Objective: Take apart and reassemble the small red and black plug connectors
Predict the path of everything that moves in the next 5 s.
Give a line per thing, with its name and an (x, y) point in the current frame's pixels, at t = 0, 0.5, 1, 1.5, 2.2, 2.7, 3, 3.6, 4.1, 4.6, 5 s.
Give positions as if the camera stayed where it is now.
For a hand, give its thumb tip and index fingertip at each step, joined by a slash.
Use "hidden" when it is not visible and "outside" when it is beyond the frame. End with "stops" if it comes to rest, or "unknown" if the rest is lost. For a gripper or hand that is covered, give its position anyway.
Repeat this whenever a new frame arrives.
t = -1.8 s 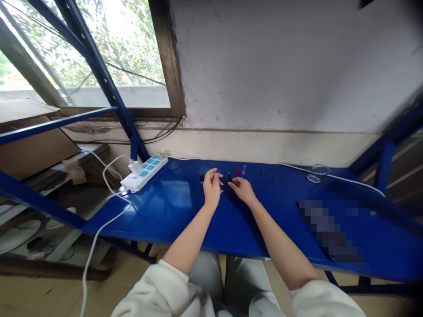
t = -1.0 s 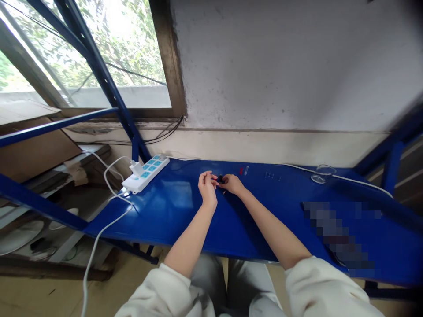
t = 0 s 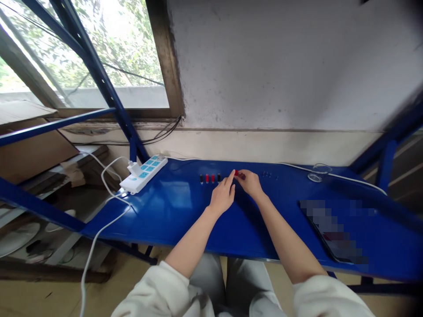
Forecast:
red plug connector: (238, 174) (232, 181) (231, 175) (233, 179) (229, 180) (225, 177) (225, 178) (225, 178) (225, 178) (228, 178) (230, 178)
left hand: (234, 186)/(235, 172) (230, 183)/(231, 179) (227, 178)/(226, 177) (231, 181)/(229, 179) (216, 175)/(218, 176) (218, 176)/(220, 178) (232, 185)/(231, 191) (231, 186)/(231, 189) (221, 179)/(224, 181) (226, 184)/(224, 171) (225, 179)/(227, 176)
right hand: (236, 176)/(237, 176) (236, 182)/(231, 181) (239, 179)/(235, 176) (238, 180)/(234, 174) (226, 183)/(227, 184) (224, 184)/(226, 181) (237, 182)/(236, 182) (239, 184)/(236, 185) (239, 184)/(236, 185) (238, 184)/(235, 186) (239, 181)/(237, 183)

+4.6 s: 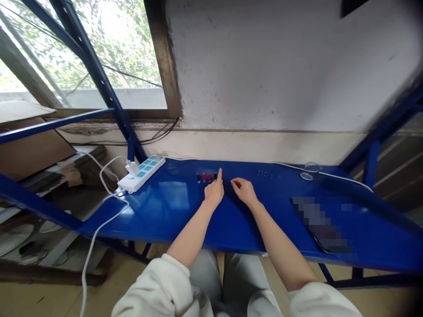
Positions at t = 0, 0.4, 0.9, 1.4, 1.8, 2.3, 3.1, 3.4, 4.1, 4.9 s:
red plug connector: (224, 176) (226, 176) (231, 176) (230, 178) (226, 182) (226, 184) (240, 169) stops
black plug connector: (215, 176) (215, 176) (215, 176) (215, 176) (215, 176) (215, 176) (215, 176) (215, 176) (220, 176) (226, 177)
clear plastic connector sleeve: hidden hidden hidden (235, 169) (227, 175) (229, 176) (243, 166) stops
left hand: (222, 182)/(220, 170) (221, 177)/(223, 174) (226, 177)/(227, 175) (225, 176)/(226, 178) (225, 176)/(226, 177) (226, 177)/(228, 178) (227, 182)/(231, 182) (228, 184)/(232, 183) (221, 183)/(216, 169) (225, 178)/(227, 177)
right hand: (233, 182)/(230, 184) (234, 179)/(232, 182) (237, 173)/(237, 185) (243, 172)/(239, 176) (230, 181)/(228, 182) (229, 183)/(228, 184) (239, 170)/(240, 171) (238, 171)/(239, 172) (241, 175)/(242, 174) (236, 172)/(233, 183)

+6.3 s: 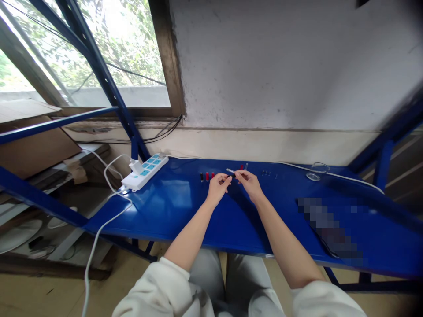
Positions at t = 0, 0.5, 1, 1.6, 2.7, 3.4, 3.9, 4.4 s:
black plug connector: (229, 179) (229, 179) (242, 173) stops
red plug connector: (213, 175) (213, 175) (213, 175) (213, 175) hidden (227, 177) (233, 178) (232, 177)
clear plastic connector sleeve: (231, 171) (232, 173) (245, 170) stops
left hand: (231, 177)/(229, 178) (228, 176)/(229, 175) (226, 180)/(230, 178) (233, 185)/(237, 185) (221, 182)/(213, 168) (222, 176)/(227, 175) (228, 178)/(232, 176) (226, 175)/(228, 174)
right hand: (237, 173)/(235, 174) (231, 180)/(229, 181) (241, 175)/(243, 177) (242, 173)/(243, 175) (244, 175)/(247, 176) (244, 175)/(244, 181) (239, 173)/(241, 184) (239, 174)/(236, 177)

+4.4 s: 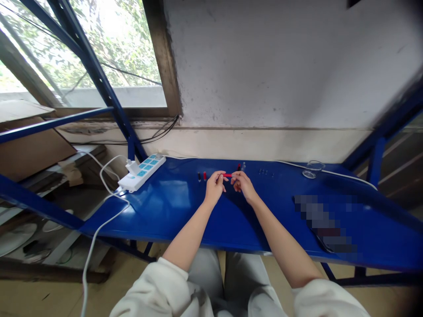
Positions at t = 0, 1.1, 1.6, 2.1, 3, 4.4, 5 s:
red plug connector: (229, 176) (221, 176) (225, 178) (235, 176) (239, 172) stops
red plug connector: (204, 176) (204, 176) (204, 176) (204, 176) (204, 176) (224, 178) (224, 180)
left hand: (223, 175)/(225, 173) (225, 176)/(223, 176) (229, 179)/(228, 178) (237, 178)/(236, 177) (240, 176)/(237, 176) (220, 177)/(222, 177) (221, 177)/(223, 177)
right hand: (236, 173)/(233, 176) (241, 184)/(241, 182) (245, 178)/(245, 178) (244, 177)/(244, 178) (243, 177)/(243, 178) (233, 176)/(232, 183) (229, 176)/(230, 185)

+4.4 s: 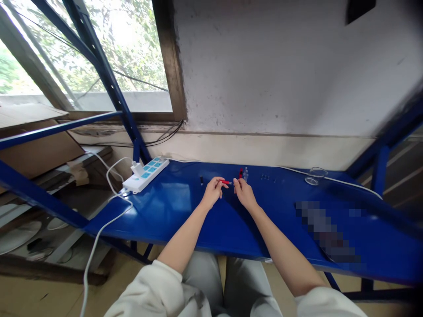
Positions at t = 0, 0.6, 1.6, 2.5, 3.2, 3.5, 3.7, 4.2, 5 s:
red plug connector: (226, 182) (227, 183) (218, 178) (239, 178) stops
black plug connector: (202, 180) (202, 180) (202, 180) (202, 180) (202, 180) (202, 180) (202, 180) (202, 178) (225, 185)
clear plastic connector sleeve: hidden hidden (228, 184) (247, 181) stops
left hand: (223, 181)/(224, 181) (224, 181)/(226, 181) (221, 179)/(219, 179) (241, 181)/(239, 181) (241, 184)/(238, 183) (233, 181)/(231, 175) (209, 178)/(207, 168) (202, 179)/(203, 175) (224, 184)/(226, 183)
right hand: (235, 181)/(234, 187) (232, 181)/(232, 189) (232, 189)/(232, 188) (247, 187)/(247, 187) (247, 187)/(247, 187) (246, 187)/(248, 188) (245, 190)/(248, 193) (228, 191)/(235, 198) (231, 184)/(230, 191)

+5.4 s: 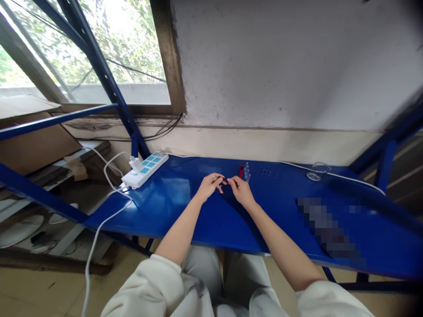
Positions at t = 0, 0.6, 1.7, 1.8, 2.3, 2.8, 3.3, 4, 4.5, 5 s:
black plug connector: (224, 180) (219, 182) (236, 181) (237, 181) (237, 183) (239, 182) (235, 177) (239, 178) stops
clear plastic connector sleeve: hidden (225, 181) (247, 181) (247, 181) (245, 182) (247, 180) stops
left hand: (224, 178)/(224, 179) (219, 173)/(218, 184) (240, 180)/(237, 182) (240, 182)/(238, 183) (240, 186)/(235, 183) (237, 184)/(240, 179) (236, 177)/(236, 174) (238, 178)/(240, 169) (242, 181)/(245, 174) (241, 180)/(243, 176)
right hand: (230, 180)/(229, 185) (228, 182)/(226, 183) (247, 187)/(248, 188) (246, 186)/(247, 188) (246, 187)/(247, 188) (247, 187)/(248, 187) (244, 185)/(245, 185) (244, 186)/(245, 186) (242, 184)/(244, 184) (240, 184)/(242, 183)

